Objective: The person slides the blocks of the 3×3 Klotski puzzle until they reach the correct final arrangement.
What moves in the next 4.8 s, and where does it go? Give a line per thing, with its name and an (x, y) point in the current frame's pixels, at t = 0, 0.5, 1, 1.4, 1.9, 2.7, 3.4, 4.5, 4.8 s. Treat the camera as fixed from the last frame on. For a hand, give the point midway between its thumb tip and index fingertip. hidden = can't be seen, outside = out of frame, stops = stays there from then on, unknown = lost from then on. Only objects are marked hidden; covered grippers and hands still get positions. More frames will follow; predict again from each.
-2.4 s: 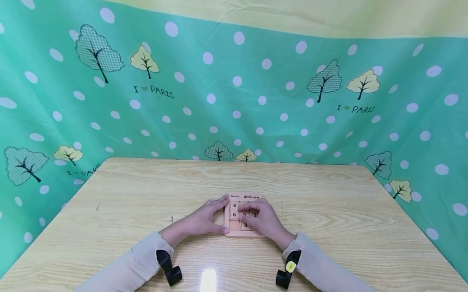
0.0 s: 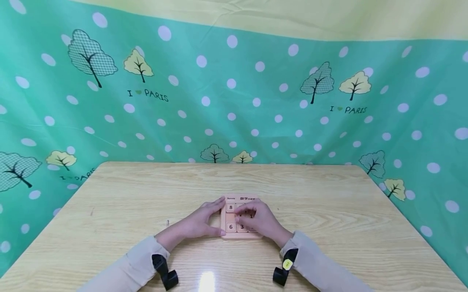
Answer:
wooden number 8 tile: (230, 208) (230, 207) (231, 208) (230, 212) (230, 217) stops
right hand: (232, 217) (232, 210) (230, 208) (230, 213) (230, 218) (241, 208) (241, 208) (233, 209) (231, 209)

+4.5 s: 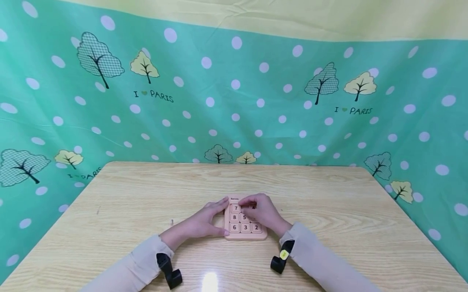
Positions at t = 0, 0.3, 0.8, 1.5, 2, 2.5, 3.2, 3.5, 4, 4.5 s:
wooden number 4 tile: hidden hidden (254, 208) (253, 209) (252, 208) (248, 208) (244, 208) stops
right hand: (237, 209) (235, 209) (248, 208) (256, 210) (255, 210) (250, 211) (245, 211) (245, 211) (251, 213) (255, 218)

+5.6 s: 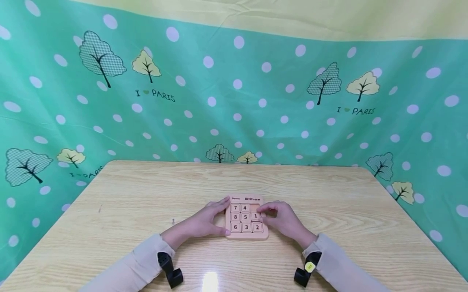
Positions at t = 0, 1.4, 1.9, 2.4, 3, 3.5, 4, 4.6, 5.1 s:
wooden number 2 tile: (257, 227) (257, 227) (257, 227) (257, 227) (257, 219) (256, 217) (256, 219) hidden hidden
right hand: (256, 217) (255, 213) (256, 227) (257, 229) (255, 221) (255, 219) (245, 224) (238, 229) (238, 230)

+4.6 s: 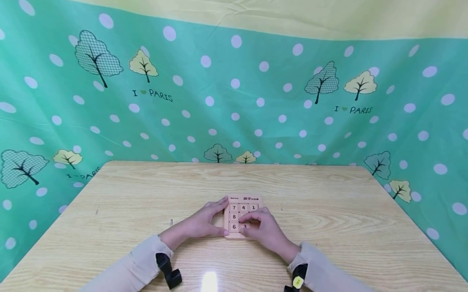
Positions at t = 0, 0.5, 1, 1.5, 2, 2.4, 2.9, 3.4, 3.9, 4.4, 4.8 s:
wooden number 6 tile: (234, 227) (234, 227) (234, 227) (234, 227) (234, 227) (234, 227) (234, 227) (234, 228) (239, 227) (245, 228) (245, 228)
wooden number 3 tile: (245, 226) (246, 227) (252, 227) (257, 227) hidden hidden hidden hidden hidden (256, 228) (256, 228)
right hand: (237, 229) (237, 230) (244, 230) (249, 230) (235, 228) (227, 229) (226, 229) (226, 230) (231, 230) (237, 230) (237, 228)

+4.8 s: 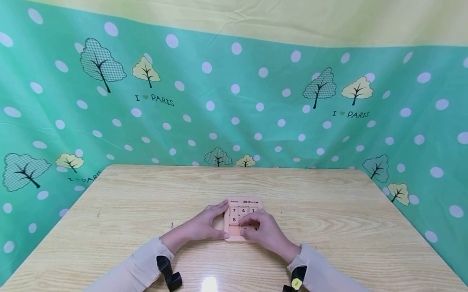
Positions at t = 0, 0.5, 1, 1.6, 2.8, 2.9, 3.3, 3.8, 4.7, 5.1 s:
wooden number 8 tile: (234, 220) (234, 220) (234, 220) (235, 227) stops
right hand: (237, 230) (236, 221) (235, 223) (236, 227) (235, 214) (235, 213) (234, 211) (234, 214) (235, 222) (243, 215)

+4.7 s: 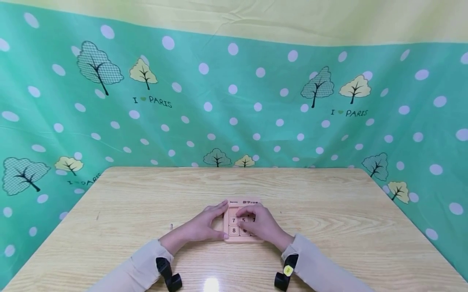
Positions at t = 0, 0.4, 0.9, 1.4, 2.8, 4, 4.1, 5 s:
wooden number 4 tile: (243, 211) (243, 211) (243, 211) (241, 211) (233, 211) stops
right hand: (234, 222) (242, 216) (246, 212) (244, 212) (236, 213) (255, 212) (255, 212) (247, 212)

